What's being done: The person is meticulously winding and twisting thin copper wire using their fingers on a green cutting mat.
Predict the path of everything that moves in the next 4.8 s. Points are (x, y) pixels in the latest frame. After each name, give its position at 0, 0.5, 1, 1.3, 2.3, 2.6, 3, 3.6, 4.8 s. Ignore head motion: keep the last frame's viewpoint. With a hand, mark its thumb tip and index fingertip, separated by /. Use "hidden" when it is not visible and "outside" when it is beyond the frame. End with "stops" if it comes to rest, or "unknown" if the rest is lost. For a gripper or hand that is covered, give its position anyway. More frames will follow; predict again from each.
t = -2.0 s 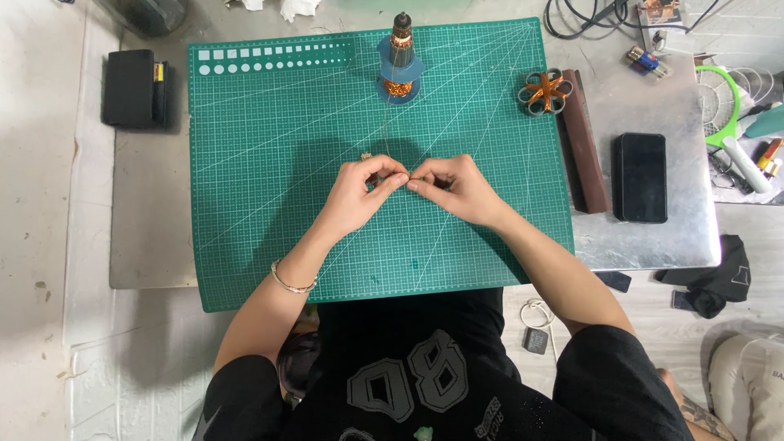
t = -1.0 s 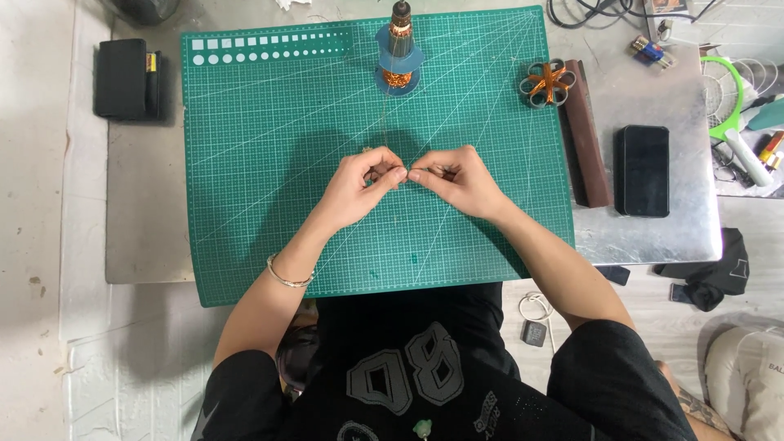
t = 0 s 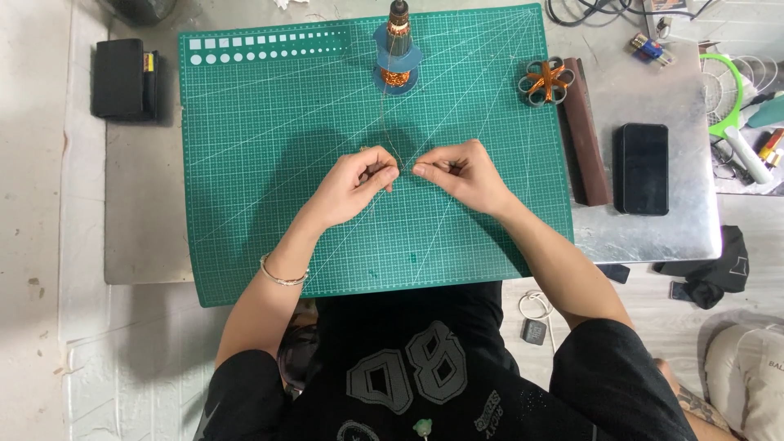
left hand: (394, 171)/(399, 179) (400, 173)/(403, 171) (400, 166)/(404, 163) (399, 164)/(402, 163) (397, 167)/(400, 169) (398, 166)/(400, 176) stops

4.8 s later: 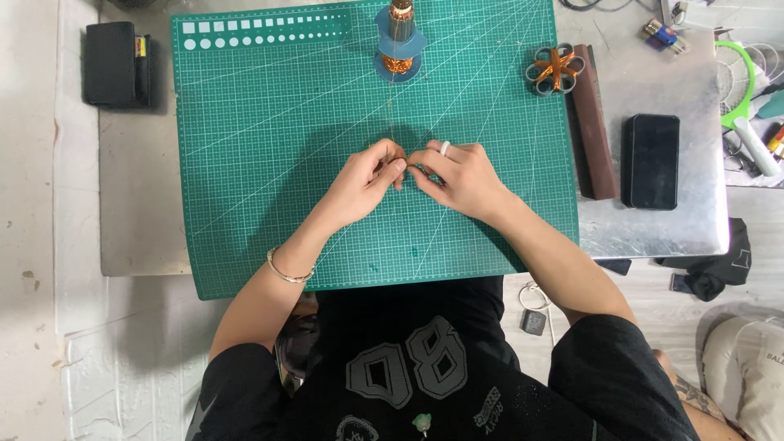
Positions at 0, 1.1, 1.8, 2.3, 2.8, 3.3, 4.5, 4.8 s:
thin copper wire: (407, 163) (415, 135) (409, 151) (405, 165) (406, 163) (409, 161) (411, 167) (411, 168)
left hand: (401, 163)/(406, 170) (380, 147)/(386, 159) (392, 161)/(397, 162) (397, 163)/(402, 164) (398, 161)/(405, 167) (402, 168)/(408, 167) (409, 173)/(412, 170) (408, 171)/(408, 167)
right hand: (414, 165)/(409, 164) (473, 119)/(474, 119) (434, 144)/(431, 148) (414, 175)/(403, 169) (413, 169)/(406, 169) (417, 163)/(411, 162) (410, 179)/(408, 150) (409, 182)/(405, 176)

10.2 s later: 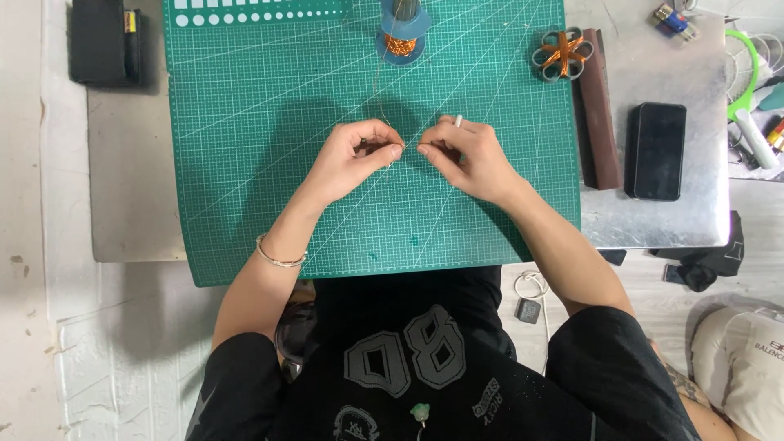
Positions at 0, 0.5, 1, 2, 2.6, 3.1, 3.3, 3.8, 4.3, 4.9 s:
thin copper wire: (410, 147) (406, 144) (407, 149) (411, 146) (412, 147) (410, 150) (410, 151) (411, 154) (400, 119) (402, 154)
left hand: (400, 154)/(403, 152) (400, 152)/(405, 149) (400, 152)/(404, 150) (404, 150)/(410, 149) (408, 151)/(412, 146) (406, 154)/(410, 161) (406, 153)/(409, 162) (401, 154)/(406, 166) (357, 117)/(363, 132) (393, 148)/(399, 153)
right hand: (422, 147)/(419, 150) (414, 148)/(413, 141) (415, 152)/(407, 153) (419, 148)/(413, 150) (415, 151)/(413, 155) (415, 152)/(411, 156) (413, 155)/(412, 156) (424, 148)/(422, 153) (487, 103)/(486, 108) (410, 162)/(402, 158)

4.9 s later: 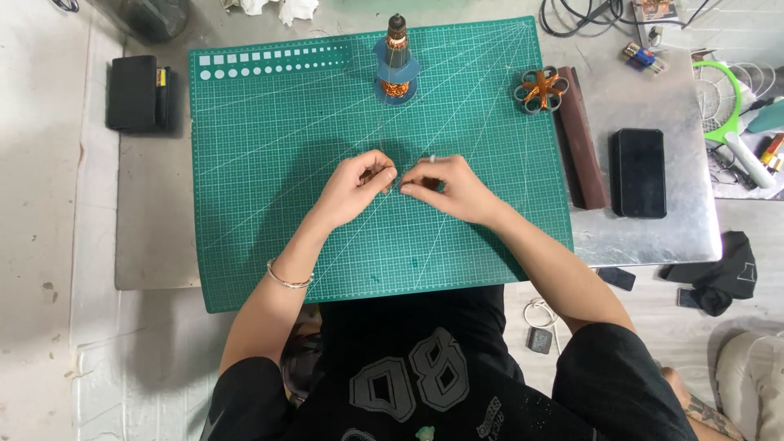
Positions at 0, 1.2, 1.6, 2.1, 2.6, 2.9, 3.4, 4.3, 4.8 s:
left hand: (390, 176)/(395, 180) (403, 181)/(406, 173) (403, 184)/(406, 173) (405, 183)/(412, 168) (405, 186)/(413, 175) (405, 186)/(410, 178) (401, 179)/(404, 175) (397, 173)/(400, 169) (401, 186)/(402, 173)
right hand: (405, 187)/(398, 184) (409, 174)/(404, 176) (410, 177)/(398, 177) (409, 178)/(404, 178) (409, 182)/(407, 179) (408, 184)/(406, 180) (406, 181)/(403, 174) (404, 196)/(400, 199) (407, 192)/(410, 207)

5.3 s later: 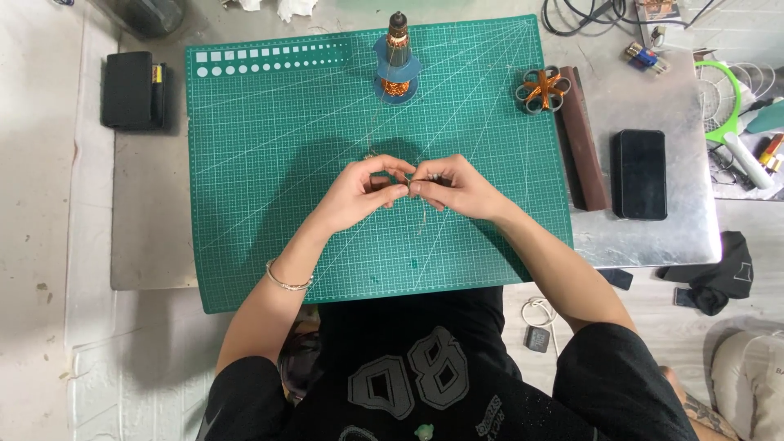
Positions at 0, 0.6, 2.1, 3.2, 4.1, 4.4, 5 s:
left hand: (406, 193)/(413, 172) (393, 186)/(415, 171) (400, 171)/(408, 168) (395, 168)/(400, 179) (393, 173)/(406, 167) (395, 175)/(409, 169) (400, 179)/(410, 177)
right hand: (410, 187)/(418, 202) (415, 180)/(421, 195) (411, 178)/(404, 182) (415, 179)/(410, 187) (417, 171)/(410, 176) (416, 177)/(412, 183) (413, 182)/(408, 189)

